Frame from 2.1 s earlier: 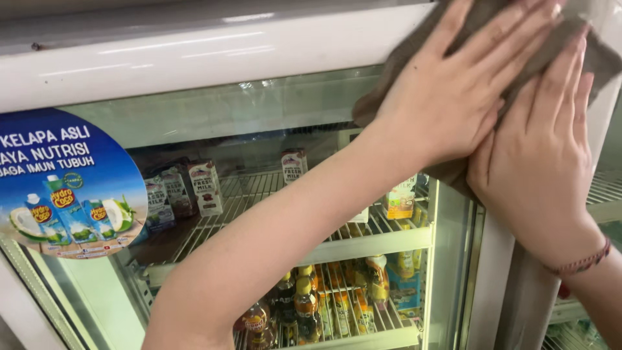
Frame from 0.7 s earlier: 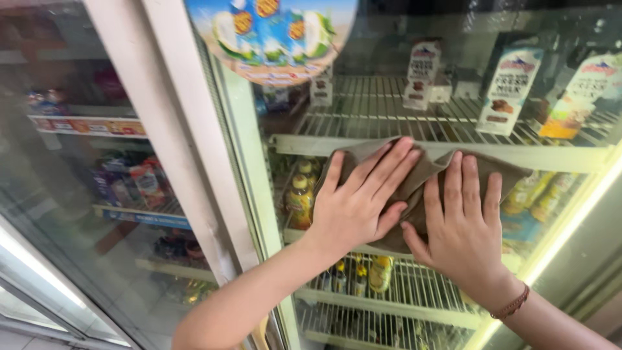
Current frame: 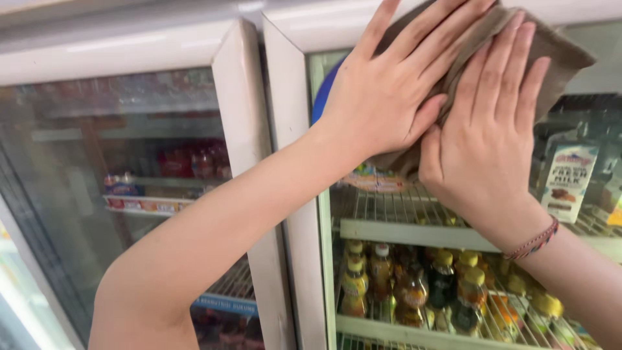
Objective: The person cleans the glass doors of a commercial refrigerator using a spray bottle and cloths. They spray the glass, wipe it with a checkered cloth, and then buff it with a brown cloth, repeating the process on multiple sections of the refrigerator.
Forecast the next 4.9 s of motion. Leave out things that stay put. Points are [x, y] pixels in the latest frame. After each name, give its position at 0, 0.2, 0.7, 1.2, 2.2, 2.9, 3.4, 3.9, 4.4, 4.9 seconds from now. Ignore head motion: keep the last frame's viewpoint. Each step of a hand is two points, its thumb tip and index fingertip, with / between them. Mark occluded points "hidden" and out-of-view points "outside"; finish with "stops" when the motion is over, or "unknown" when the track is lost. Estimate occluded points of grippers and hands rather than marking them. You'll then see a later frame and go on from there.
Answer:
brown cloth: [462, 73] [410, 55] [326, 95] [352, 306] [420, 293] [478, 307] outside outside outside outside
left hand: [439, 96]/[473, 15] [398, 73]/outside [319, 121]/[308, 51] [334, 329]/[331, 289] [407, 297]/[377, 262] [458, 321]/[414, 279] outside outside/[548, 321] outside outside
right hand: [432, 116]/[491, 38] [392, 91]/[435, 16] [323, 141]/[328, 69] [350, 345]/[357, 306] [430, 323]/[463, 282] [481, 337]/[508, 300] outside outside outside outside

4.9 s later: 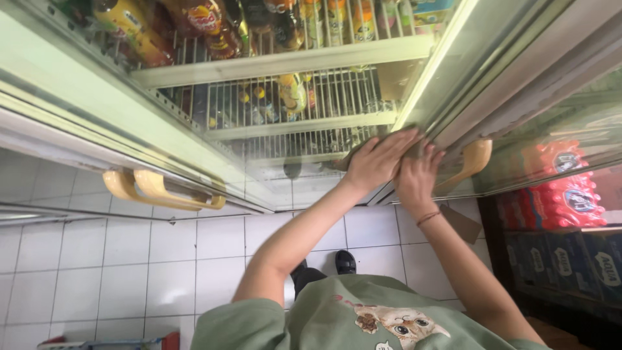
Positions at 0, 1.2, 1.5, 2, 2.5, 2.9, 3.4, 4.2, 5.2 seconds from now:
brown cloth: [389, 154] [338, 161] [324, 101] [296, 170] [230, 121] [224, 134] [255, 172] [292, 199] [295, 174]
left hand: [407, 148]/[421, 127] [340, 162]/[309, 148] [324, 103]/[279, 77] [289, 171]/[257, 166] [204, 108]/[155, 87] [200, 142]/[147, 128] [244, 178]/[209, 174] [286, 201]/[268, 201] [334, 165]/[329, 164]
right hand: [403, 156]/[411, 145] [351, 175]/[358, 155] [351, 128]/[372, 90] [311, 179]/[315, 167] [253, 126]/[263, 89] [259, 146]/[258, 121] [271, 179]/[268, 166] [298, 201]/[298, 193] [360, 193]/[375, 187]

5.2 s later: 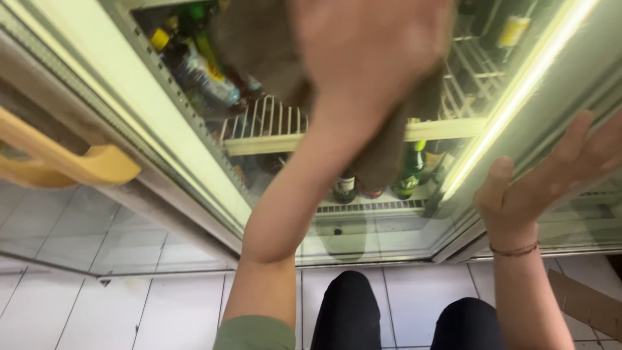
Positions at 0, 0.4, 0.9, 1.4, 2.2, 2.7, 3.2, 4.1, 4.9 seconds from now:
brown cloth: [326, 68] [409, 168] outside outside [437, 242] [409, 248] [404, 197] [348, 187] [279, 217]
left hand: outside [450, 146]/[483, 117] outside outside [459, 237]/[492, 236] [430, 241]/[452, 240] [444, 190]/[415, 164] [356, 162]/[323, 145] unknown
right hand: [508, 159]/[582, 117] [549, 136]/outside [549, 163]/outside [595, 184]/outside [536, 277]/[578, 260] [483, 284]/[512, 265] [454, 267]/[483, 244] [396, 265]/[412, 241] [326, 268]/[324, 251]

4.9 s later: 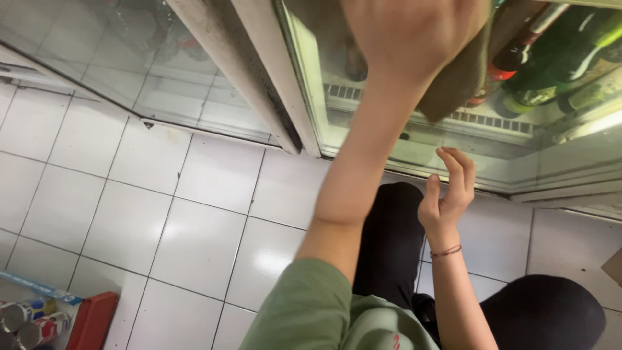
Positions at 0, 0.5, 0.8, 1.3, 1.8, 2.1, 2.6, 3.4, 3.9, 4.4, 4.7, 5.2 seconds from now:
brown cloth: [397, 86] [336, 96] [338, 124] [340, 153] [297, 66] [363, 153] [475, 82] [590, 123] [470, 187] outside outside hidden
right hand: [435, 172]/[440, 151] [412, 174]/[411, 156] [371, 165]/[368, 150] [395, 191]/[391, 180] [421, 184]/[416, 170] [445, 195]/[440, 180] [486, 204]/[484, 189] [551, 245]/[553, 230] [583, 262]/[584, 247] outside outside unknown

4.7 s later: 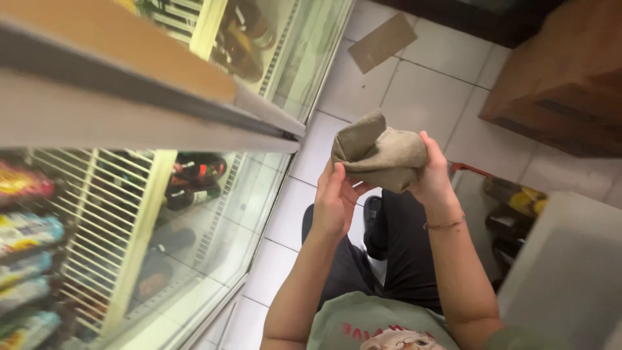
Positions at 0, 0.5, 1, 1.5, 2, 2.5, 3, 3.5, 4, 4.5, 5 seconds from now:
brown cloth: [379, 154] outside hidden hidden hidden hidden hidden hidden hidden hidden hidden
right hand: [427, 132]/[395, 133] outside unknown

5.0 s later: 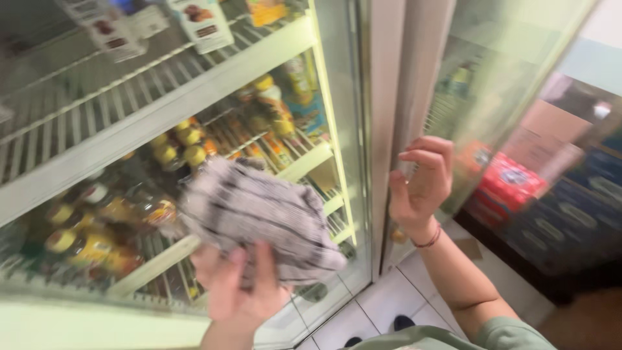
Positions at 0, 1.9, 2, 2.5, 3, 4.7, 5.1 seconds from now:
checkered cloth: [262, 222] outside hidden outside outside [169, 207] [316, 267]
left hand: [295, 250]/[262, 241] outside unknown

